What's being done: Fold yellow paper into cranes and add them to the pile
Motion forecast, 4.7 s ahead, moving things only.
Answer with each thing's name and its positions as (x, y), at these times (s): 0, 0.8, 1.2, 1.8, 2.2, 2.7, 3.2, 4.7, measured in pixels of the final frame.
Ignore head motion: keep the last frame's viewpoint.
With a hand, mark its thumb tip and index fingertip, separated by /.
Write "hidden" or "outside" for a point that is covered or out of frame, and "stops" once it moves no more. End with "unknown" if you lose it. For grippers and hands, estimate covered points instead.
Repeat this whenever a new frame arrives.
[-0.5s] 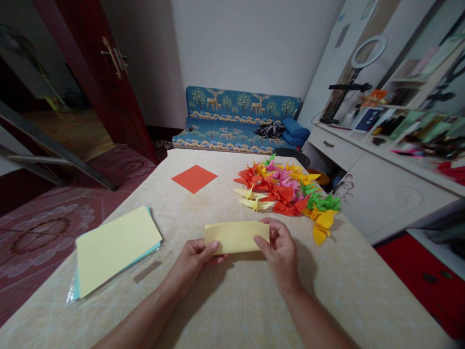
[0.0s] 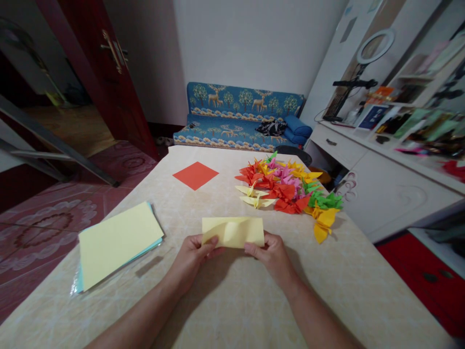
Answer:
folded pale yellow paper: (232, 233) (235, 236) (234, 242) stops
left hand: (220, 239)/(225, 242) (225, 241)/(224, 247) (216, 233)/(218, 237) (217, 236)/(219, 238) (215, 234)/(216, 235) (215, 234)/(213, 234) stops
right hand: (244, 245)/(243, 243) (256, 234)/(252, 233) (253, 237)/(252, 237) (264, 229)/(264, 229) (265, 229)/(267, 227) (267, 227)/(267, 228) (265, 228)/(266, 228) (263, 231)/(266, 232)

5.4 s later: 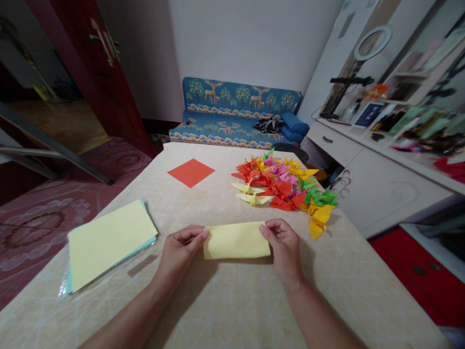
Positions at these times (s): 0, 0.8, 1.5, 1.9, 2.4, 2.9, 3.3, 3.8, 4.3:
folded pale yellow paper: (235, 240) (235, 240) (232, 242) (232, 241) (231, 245) (230, 249) (232, 248) (237, 248) (236, 249)
left hand: (210, 233)/(209, 233) (209, 232)/(208, 233) (209, 231)/(205, 236) (209, 232)/(204, 236) (207, 234)/(199, 231) (204, 241)/(209, 239) (219, 243)/(224, 243) (236, 249)/(234, 242) (230, 254)/(241, 243)
right hand: (261, 226)/(266, 227) (262, 225)/(261, 228) (260, 227)/(259, 229) (259, 227)/(258, 229) (256, 230)/(255, 232) (254, 236)/(251, 240) (254, 237)/(254, 237) stops

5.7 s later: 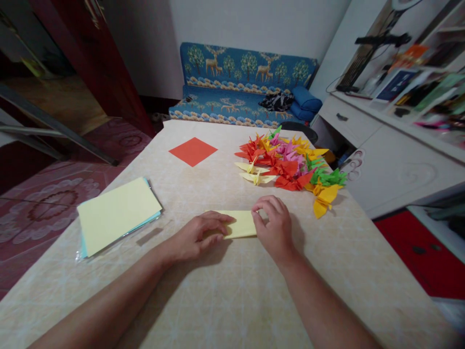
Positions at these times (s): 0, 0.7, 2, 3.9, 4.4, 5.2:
folded pale yellow paper: (237, 224) (230, 227) (227, 221) (240, 221) (247, 218) (233, 222)
left hand: (223, 239)/(230, 239) (215, 246)/(225, 229) (218, 233)/(219, 229) (229, 232)/(237, 216) (224, 248)/(230, 242) (215, 239)/(227, 232)
right hand: (255, 213)/(252, 213) (250, 239)/(231, 223) (228, 228)/(226, 231) (192, 224)/(215, 192) (202, 247)/(213, 204) (250, 246)/(251, 208)

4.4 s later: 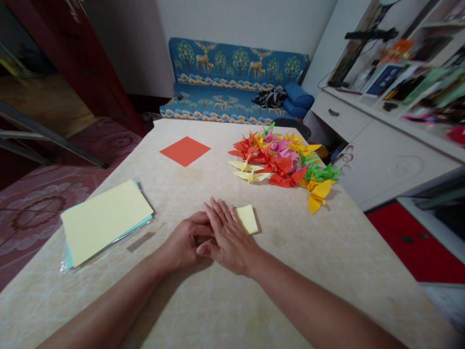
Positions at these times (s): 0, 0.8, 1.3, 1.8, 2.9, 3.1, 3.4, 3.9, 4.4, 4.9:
folded pale yellow paper: (242, 218) (228, 223) (227, 220) (228, 217) (225, 208) (234, 209) (231, 215) (232, 216) (219, 221) (218, 220)
left hand: (219, 249)/(225, 243) (210, 241)/(222, 233) (215, 235)/(226, 226) (221, 222)/(226, 216) (205, 199)/(200, 200) (219, 211)/(213, 203) (220, 212)/(217, 211) (216, 209)/(218, 211) (201, 200)/(199, 203) (242, 255)/(241, 216)
right hand: (196, 250)/(206, 205) (246, 246)/(246, 207) (247, 225)/(239, 224) (238, 205)/(237, 212) (244, 210)/(246, 209) (255, 204)/(259, 198) (252, 207)/(260, 194) (256, 205)/(256, 210) (242, 220)/(239, 209) (240, 224)/(236, 225)

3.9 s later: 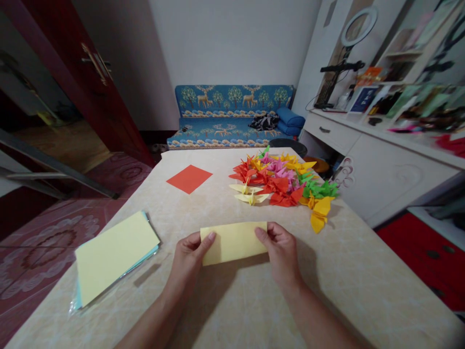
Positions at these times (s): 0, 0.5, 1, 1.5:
folded pale yellow paper: (234, 242) (222, 248) (221, 247) (226, 250)
left hand: (217, 236)/(220, 238) (203, 227)/(202, 230) (246, 285)/(243, 241) (232, 271)/(229, 231)
right hand: (256, 229)/(257, 233) (244, 245)/(240, 234) (243, 250)/(240, 251) (244, 251)/(240, 253)

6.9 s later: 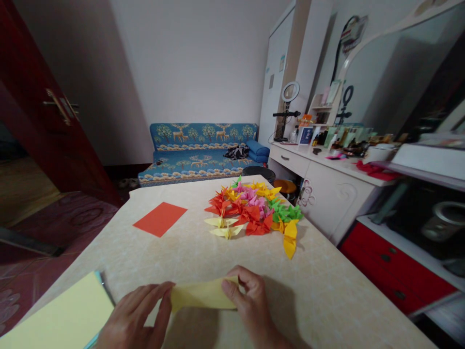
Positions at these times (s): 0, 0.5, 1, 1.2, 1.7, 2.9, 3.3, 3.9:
folded pale yellow paper: (205, 295) (203, 314) (204, 301) (202, 300) (200, 323) (202, 321) (203, 322) (203, 303)
left hand: (168, 296)/(173, 288) (183, 301)/(189, 291) (166, 295)/(167, 287) (165, 296)/(166, 290) (189, 307)/(195, 304) (189, 307)/(194, 287) (187, 309)/(194, 305) (166, 300)/(168, 292)
right hand: (224, 283)/(228, 292) (216, 296)/(219, 304) (223, 282)/(228, 293) (224, 279)/(228, 290) (212, 301)/(216, 315) (214, 293)/(220, 306) (214, 295)/(219, 309) (228, 276)/(232, 290)

